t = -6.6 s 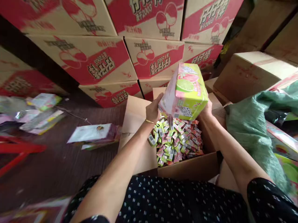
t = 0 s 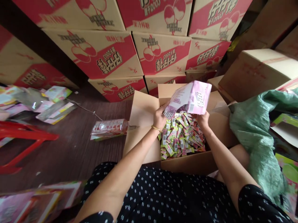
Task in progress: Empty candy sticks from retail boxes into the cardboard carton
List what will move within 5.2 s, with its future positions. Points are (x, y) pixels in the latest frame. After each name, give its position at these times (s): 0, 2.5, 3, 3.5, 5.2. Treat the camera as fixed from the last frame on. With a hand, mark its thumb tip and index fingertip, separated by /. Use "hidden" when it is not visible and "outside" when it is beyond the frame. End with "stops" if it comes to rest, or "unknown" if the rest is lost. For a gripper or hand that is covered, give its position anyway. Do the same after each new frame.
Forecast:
purple passion fruit candy box: (190, 99) (196, 68) (192, 72) (185, 94) hidden
left hand: (170, 108)/(170, 103) (164, 88)/(169, 78) (167, 94)/(170, 82) (168, 93)/(170, 94) (96, 105)/(102, 101)

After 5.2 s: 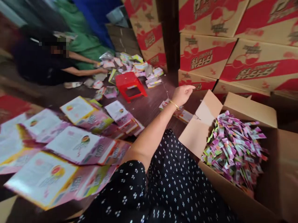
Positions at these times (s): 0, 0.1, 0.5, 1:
left hand: (190, 90)/(194, 89) (174, 92)/(176, 90) (174, 114)/(168, 116) (172, 111)/(171, 111)

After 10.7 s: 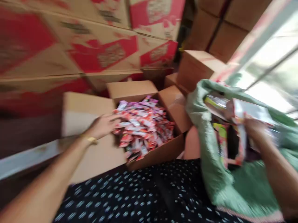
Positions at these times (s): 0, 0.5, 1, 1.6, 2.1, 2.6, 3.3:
yellow and pink grapefruit candy box: hidden (88, 138) (88, 138) (86, 151) (42, 168) (63, 111) (76, 111)
left hand: (122, 118)/(124, 118) (9, 161)/(11, 154) (83, 147)/(93, 136) (99, 146)/(95, 141) (51, 161)/(25, 160) (69, 116)/(38, 106) (77, 114)/(78, 108)

